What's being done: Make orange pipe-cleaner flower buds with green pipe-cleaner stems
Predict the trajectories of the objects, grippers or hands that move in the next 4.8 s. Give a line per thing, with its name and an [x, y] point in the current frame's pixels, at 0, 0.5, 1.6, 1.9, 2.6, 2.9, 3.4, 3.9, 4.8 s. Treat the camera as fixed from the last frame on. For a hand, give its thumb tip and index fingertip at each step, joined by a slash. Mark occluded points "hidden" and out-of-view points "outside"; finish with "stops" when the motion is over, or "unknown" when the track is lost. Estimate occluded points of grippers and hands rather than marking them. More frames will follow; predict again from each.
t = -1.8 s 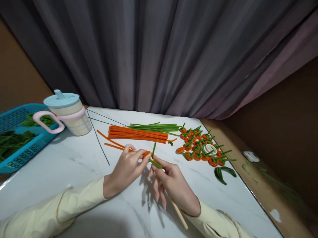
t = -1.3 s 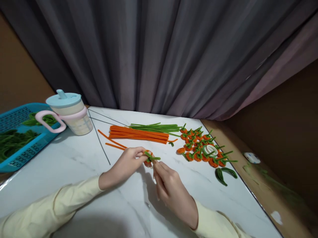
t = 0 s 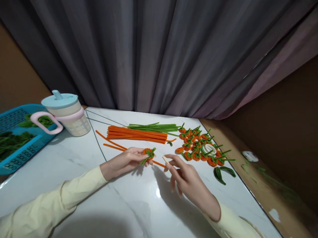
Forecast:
orange pipe-cleaner bud with green stem: [148, 155] [150, 164] [153, 174] [154, 174] [155, 171] [156, 175] [157, 168] stops
wooden stick: [168, 165] [182, 171] [180, 169] stops
left hand: [151, 156]/[153, 160] [149, 163]/[153, 165] [152, 174]/[157, 180] [153, 176]/[154, 182] [158, 175]/[159, 179] [154, 178]/[161, 176] [158, 162]/[158, 176] [158, 163]/[155, 174] [159, 163]/[157, 174]
right hand: [167, 165]/[163, 157] [169, 172]/[162, 168] [166, 175]/[155, 174] [166, 182]/[155, 177] [171, 178]/[163, 182] [164, 180]/[163, 181] [166, 169]/[162, 171] [169, 182]/[161, 172] [171, 190]/[161, 181]

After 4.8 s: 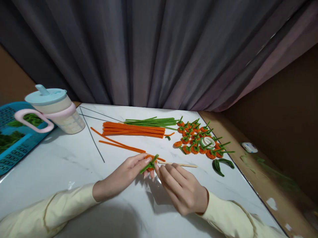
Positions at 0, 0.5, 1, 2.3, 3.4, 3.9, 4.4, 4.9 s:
orange pipe-cleaner bud with green stem: [151, 164] [151, 166] [151, 172] [148, 172] [151, 171] [154, 164] [154, 165] [149, 166]
left hand: [154, 159]/[153, 169] [154, 160]/[154, 171] [154, 163]/[156, 169] [151, 174]/[157, 167] [146, 173]/[155, 164] [147, 164]/[146, 172] [154, 159]/[148, 174] [152, 159]/[150, 163]
right hand: [167, 186]/[157, 176] [166, 187]/[155, 179] [160, 172]/[156, 174] [151, 190]/[151, 185] [152, 182]/[154, 184] [156, 176]/[152, 179] [156, 177]/[153, 181] [151, 170]/[154, 171]

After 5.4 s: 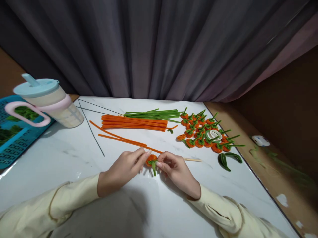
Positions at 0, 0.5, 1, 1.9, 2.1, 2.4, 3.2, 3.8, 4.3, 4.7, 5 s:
orange pipe-cleaner bud with green stem: [152, 161] [155, 157] [154, 159] [156, 166] [157, 163] [156, 162] [158, 157] [158, 157] [158, 160] [159, 162] [156, 160]
left hand: [150, 155]/[145, 165] [155, 156]/[151, 164] [155, 156]/[152, 166] [155, 165]/[153, 169] [156, 161]/[154, 165] [157, 154]/[153, 160] [152, 153]/[148, 164] [155, 154]/[151, 163] [155, 161]/[151, 170] [151, 161]/[156, 167] [155, 156]/[153, 165]
right hand: [155, 161]/[158, 166] [162, 162]/[159, 168] [159, 163]/[159, 169] [155, 161]/[151, 162] [158, 158]/[153, 159] [158, 158]/[154, 157] [163, 161]/[160, 166] [163, 163]/[159, 166] [160, 163]/[161, 170] [158, 167]/[162, 170] [158, 163]/[159, 167]

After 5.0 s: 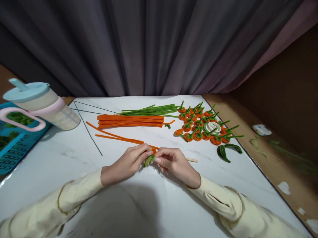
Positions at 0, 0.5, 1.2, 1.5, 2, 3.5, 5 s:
orange pipe-cleaner bud with green stem: [152, 156] [151, 154] [151, 157] [152, 163] [153, 178] [154, 169] [156, 165]
left hand: [150, 152]/[149, 161] [152, 149]/[147, 157] [152, 151]/[147, 158] [155, 157]/[150, 165] [156, 171]/[150, 179] [153, 159]/[152, 165] [156, 169]/[156, 159]
right hand: [153, 159]/[155, 163] [157, 158]/[158, 161] [161, 163]/[159, 167] [169, 158]/[163, 166] [159, 164]/[159, 172] [159, 156]/[161, 163] [165, 174]/[161, 178]

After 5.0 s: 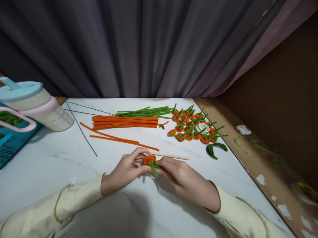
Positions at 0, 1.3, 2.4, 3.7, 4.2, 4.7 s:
orange pipe-cleaner bud with green stem: [151, 162] [154, 164] [152, 169] [151, 172] [153, 170] [148, 151]
left hand: [151, 166]/[151, 157] [150, 173]/[147, 178] [153, 162]/[154, 164] [155, 175]/[151, 169] [154, 173]/[151, 168] [147, 157]/[148, 156]
right hand: [159, 170]/[155, 174] [166, 176]/[162, 181] [159, 167]/[163, 177] [162, 171]/[156, 178] [165, 179]/[155, 175] [164, 161]/[158, 159]

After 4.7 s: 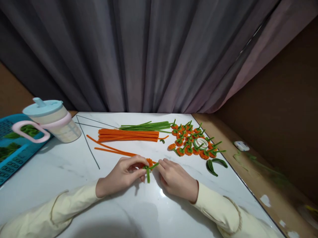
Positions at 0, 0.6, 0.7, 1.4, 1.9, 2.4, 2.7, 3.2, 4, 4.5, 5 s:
orange pipe-cleaner bud with green stem: [149, 165] [130, 143] [131, 144] [133, 146] [136, 147] [140, 145] [140, 144] [140, 143] [139, 146] [142, 148] [141, 145]
wooden stick: [165, 172] [158, 174] [159, 175] [158, 174] [151, 160] [145, 148] [141, 142] hidden hidden [144, 144] hidden
left hand: [147, 170]/[148, 168] [127, 152]/[138, 147] [127, 155]/[139, 148] [133, 155]/[136, 153] [134, 154]/[134, 149] [140, 145]/[143, 149] [144, 149]/[142, 154] [137, 154]/[141, 154] [140, 147]/[139, 141] [136, 151]/[139, 144] [140, 150]/[140, 148]
right hand: [163, 175]/[158, 173] [138, 152]/[129, 157] [137, 151]/[130, 165] [137, 153]/[130, 165] [146, 161]/[133, 146] [144, 155]/[135, 140] [141, 151]/[138, 138] [141, 152]/[140, 140] [144, 152]/[135, 150] [148, 154]/[138, 141] [150, 152]/[137, 139]

